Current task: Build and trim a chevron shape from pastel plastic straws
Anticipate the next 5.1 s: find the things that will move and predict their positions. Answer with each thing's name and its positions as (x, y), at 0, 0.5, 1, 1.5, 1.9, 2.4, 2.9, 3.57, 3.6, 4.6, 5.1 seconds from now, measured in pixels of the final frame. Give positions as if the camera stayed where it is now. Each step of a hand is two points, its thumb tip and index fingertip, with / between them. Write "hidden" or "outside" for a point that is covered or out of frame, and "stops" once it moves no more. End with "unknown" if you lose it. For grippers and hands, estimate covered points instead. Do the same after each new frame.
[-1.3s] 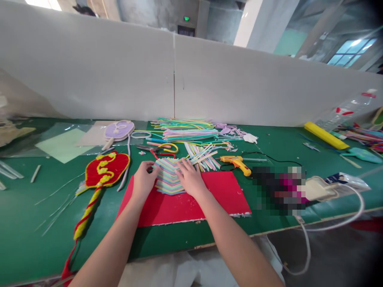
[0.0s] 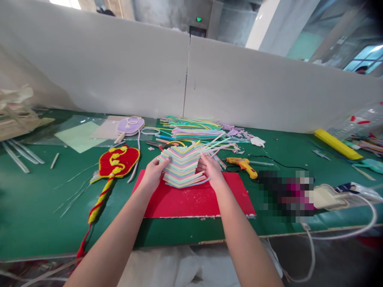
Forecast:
pastel striped chevron straw panel: (182, 167) (172, 156) (175, 157) (177, 156) (177, 155) (185, 167) (184, 168) (182, 167) (181, 167) (179, 163) (179, 164)
left hand: (172, 159)/(170, 157) (160, 153)/(159, 152) (163, 152)/(161, 152) (169, 158)/(168, 155) (170, 158)/(168, 154) (180, 167)/(176, 162) (179, 166)/(170, 153) (171, 173)/(172, 176) (171, 173)/(172, 176) (167, 175)/(168, 176) (168, 178)/(170, 179)
right hand: (201, 153)/(198, 156) (207, 150)/(202, 154) (186, 167)/(186, 170) (187, 164)/(188, 169) (190, 163)/(187, 166) (214, 181)/(214, 172) (227, 177)/(224, 171) (195, 179)/(193, 179) (190, 180)/(188, 180) (180, 182)/(178, 181) (181, 182)/(179, 184)

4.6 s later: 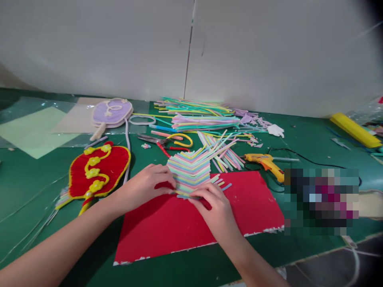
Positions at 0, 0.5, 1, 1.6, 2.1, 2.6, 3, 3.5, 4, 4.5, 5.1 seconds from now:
pastel striped chevron straw panel: (191, 172) (190, 174) (190, 173) (190, 173) (190, 175) (192, 176) (191, 173) (191, 172) (194, 160) (183, 189) hidden
yellow hot glue gun: (266, 163) (266, 163) (266, 163) (266, 163) (266, 163) (265, 162) (262, 160) (279, 149) (279, 149) (276, 151) (249, 173)
left hand: (173, 189)/(174, 190) (175, 191)/(177, 192) (177, 189)/(178, 192) (177, 190)/(177, 192) (174, 191)/(178, 189) (175, 187)/(178, 187) (172, 160)/(169, 156) (192, 161)/(188, 153) (186, 156)/(173, 144) (171, 192)/(161, 195) unknown
right hand: (193, 199)/(190, 198) (193, 198)/(192, 201) (193, 198)/(192, 202) (193, 198)/(191, 202) (214, 187)/(211, 184) (275, 166)/(279, 165) (270, 166)/(273, 169) (290, 160)/(281, 159) (288, 161)/(280, 157) (275, 161)/(277, 158) (248, 188)/(257, 175)

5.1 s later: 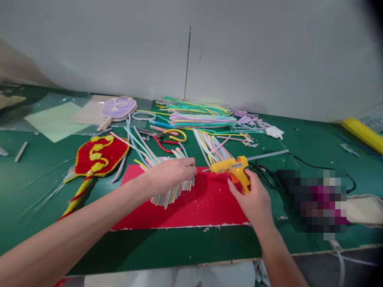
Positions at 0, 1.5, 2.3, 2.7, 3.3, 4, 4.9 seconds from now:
pastel striped chevron straw panel: hidden (169, 177) (165, 174) (169, 178) (166, 182) (185, 153) (176, 150)
yellow hot glue gun: (234, 168) (227, 179) (249, 160) stops
right hand: (231, 181)/(242, 170) (228, 194)/(235, 183) (246, 172)/(252, 167) (245, 160)/(256, 159) (182, 166)/(185, 164) (204, 147)/(207, 145) (201, 149)/(198, 148)

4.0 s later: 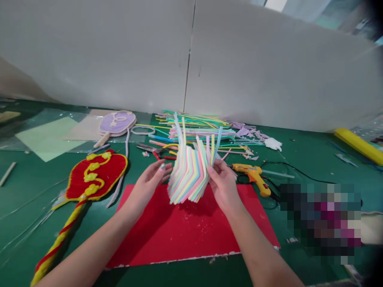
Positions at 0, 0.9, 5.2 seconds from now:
pastel striped chevron straw panel: (189, 174) (179, 169) (190, 182)
left hand: (164, 165)/(164, 161) (165, 171)/(166, 163) (78, 180)/(116, 172)
right hand: (209, 168)/(211, 164) (205, 169)/(202, 167) (207, 173)/(203, 174)

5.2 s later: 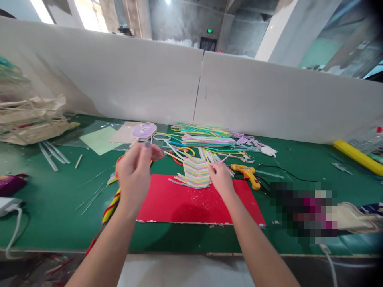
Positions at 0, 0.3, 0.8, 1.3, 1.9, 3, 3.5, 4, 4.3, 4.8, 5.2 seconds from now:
pastel striped chevron straw panel: (197, 172) (198, 172) (199, 165) (204, 162) (202, 162) (202, 159) (206, 161) stops
left hand: (151, 150)/(162, 151) (182, 163)/(181, 168) (190, 163)/(183, 160) (182, 154)/(179, 149) (196, 166)/(196, 161) (198, 167)/(199, 161) (204, 178)/(204, 175) (204, 176)/(204, 176) (204, 176)/(204, 172) (199, 170)/(200, 163) (200, 171)/(201, 163)
right hand: (209, 166)/(207, 167) (217, 167)/(215, 167) (214, 162)/(217, 157) (215, 161)/(214, 158) (214, 162)/(211, 158) (203, 166)/(203, 164) (208, 165)/(207, 162) stops

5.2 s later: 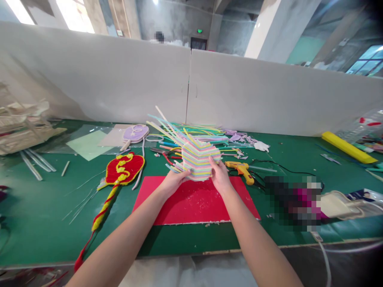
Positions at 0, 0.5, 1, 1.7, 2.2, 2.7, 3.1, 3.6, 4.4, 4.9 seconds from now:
pastel striped chevron straw panel: (199, 160) (198, 161) (192, 167) (197, 163) (192, 168) (192, 173) (193, 180) (194, 185) (196, 184) (192, 175)
left hand: (193, 171)/(194, 162) (169, 155)/(162, 148) (173, 158)/(173, 156) (172, 156)/(173, 151) (175, 157)/(182, 165) (182, 163)/(186, 166) (189, 168)/(190, 164) (193, 174)/(196, 170) (191, 173)/(193, 171) (186, 165)/(187, 165)
right hand: (210, 158)/(208, 153) (209, 159)/(207, 155) (202, 163)/(201, 160) (209, 159)/(206, 154) (203, 163)/(201, 158) (201, 165)/(199, 161) (204, 162)/(204, 160) (200, 165)/(199, 166) (218, 155)/(215, 160) (201, 164)/(202, 163)

